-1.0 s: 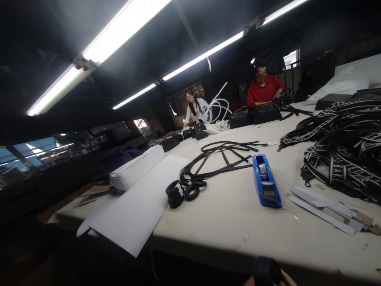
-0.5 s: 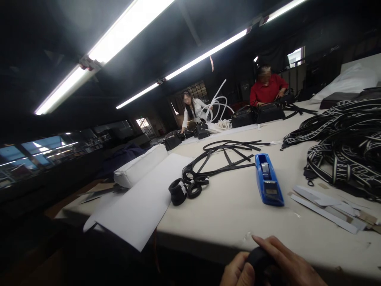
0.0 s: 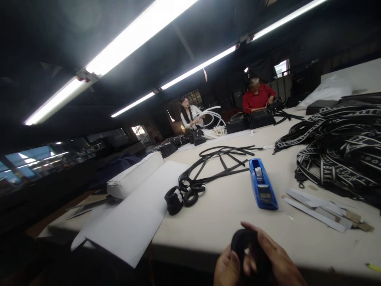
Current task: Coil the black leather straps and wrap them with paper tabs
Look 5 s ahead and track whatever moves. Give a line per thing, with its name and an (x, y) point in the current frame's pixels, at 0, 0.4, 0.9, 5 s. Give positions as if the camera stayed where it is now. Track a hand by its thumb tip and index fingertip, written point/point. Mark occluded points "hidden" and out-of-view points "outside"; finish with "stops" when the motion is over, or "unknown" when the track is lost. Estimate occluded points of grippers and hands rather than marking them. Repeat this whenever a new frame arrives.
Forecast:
black leather strap coil: (250, 249) (243, 233) (240, 232) hidden
right hand: (256, 227)/(239, 221) (251, 212)/(239, 207) (244, 219)/(236, 211) (262, 259)/(258, 259)

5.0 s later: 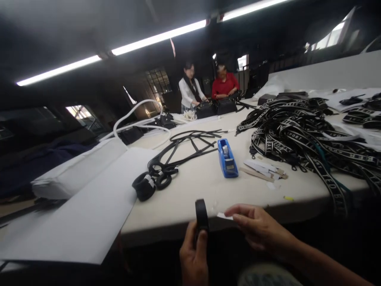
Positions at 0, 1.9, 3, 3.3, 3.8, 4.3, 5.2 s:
black leather strap coil: hidden (227, 218) (220, 236) (228, 249) (231, 250) (235, 249) (234, 244)
white paper tab: (224, 216) hidden (238, 245) (236, 249) (237, 251) (242, 247) (243, 250)
right hand: (231, 213)/(227, 215) (237, 218)/(224, 227) (242, 256)/(230, 248) (236, 245)/(230, 249) (232, 238)/(232, 244) (238, 244)/(241, 243) (251, 259)/(241, 255)

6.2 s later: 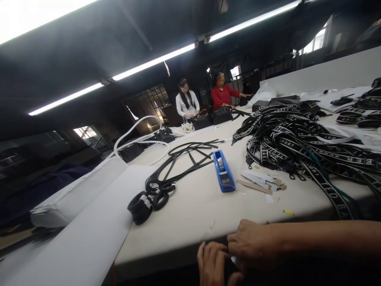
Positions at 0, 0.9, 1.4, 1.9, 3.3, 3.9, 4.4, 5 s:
black leather strap coil: (230, 264) hidden hidden (184, 246) (212, 226) stops
white paper tab: (235, 261) hidden hidden (187, 253) (210, 232) (210, 234) (208, 236) (209, 233)
right hand: (243, 272)/(237, 258) (219, 196)/(220, 195) (217, 170)/(221, 172) (219, 178)/(222, 184) (216, 240)/(216, 246) (215, 240)/(219, 247) (212, 245)/(210, 234) (226, 235)/(222, 234)

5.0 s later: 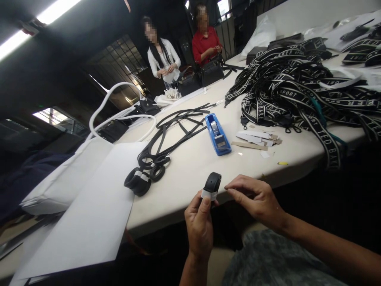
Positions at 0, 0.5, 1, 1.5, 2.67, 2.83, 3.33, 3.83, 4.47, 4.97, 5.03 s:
black leather strap coil: (211, 188) (215, 192) (224, 191) (224, 188) (201, 174) (196, 175) (176, 174) (154, 168) (151, 171) stops
white paper tab: (209, 195) (221, 203) (229, 203) (223, 198) (205, 177) (198, 177) (180, 171) (154, 164) (154, 167) stops
long black leather strap: (168, 151) (168, 151) (168, 151) (168, 151) (168, 151) (168, 151) (168, 151) (168, 151) (167, 148) (112, 89) (85, 84)
left hand: (207, 196)/(213, 196) (222, 209)/(223, 199) (230, 213)/(233, 201) (225, 201)/(233, 196) (207, 184)/(204, 176) (203, 181)/(197, 175) (180, 176)/(177, 172) (157, 164)/(154, 163) (154, 169)/(152, 166) (143, 159)/(126, 154) (133, 151)/(90, 148)
right hand: (227, 194)/(222, 194) (227, 205)/(217, 205) (233, 208)/(223, 198) (225, 202)/(214, 194) (204, 176)/(198, 176) (200, 173)/(192, 172) (199, 170)/(197, 165) (218, 157)/(214, 151) (179, 145)/(178, 143) (120, 83)/(133, 88) (93, 69)/(113, 79)

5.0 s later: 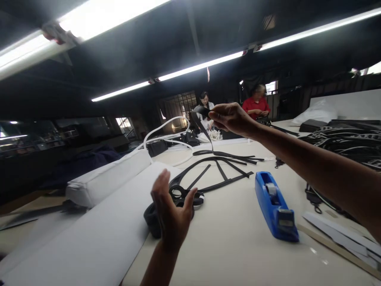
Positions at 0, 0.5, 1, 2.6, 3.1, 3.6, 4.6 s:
long black leather strap: (198, 123) hidden hidden outside hidden hidden hidden

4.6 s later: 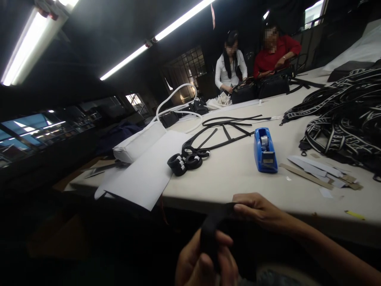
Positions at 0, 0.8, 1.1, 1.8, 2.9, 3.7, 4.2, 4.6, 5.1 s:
long black leather strap: (213, 224) (181, 188) (197, 192) (198, 193) (227, 191) (224, 184) (182, 195) (200, 198) (209, 192)
left hand: (200, 241)/(220, 224) (175, 184)/(177, 175) (201, 200)/(206, 188) (195, 201)/(209, 191) unknown
right hand: (232, 207)/(232, 220) (228, 231)/(219, 219) (243, 233)/(227, 221) (246, 206)/(223, 188) (243, 180)/(232, 169) (220, 186)/(218, 170) (210, 226)/(210, 236) (228, 241)/(237, 249) (231, 216)/(218, 213)

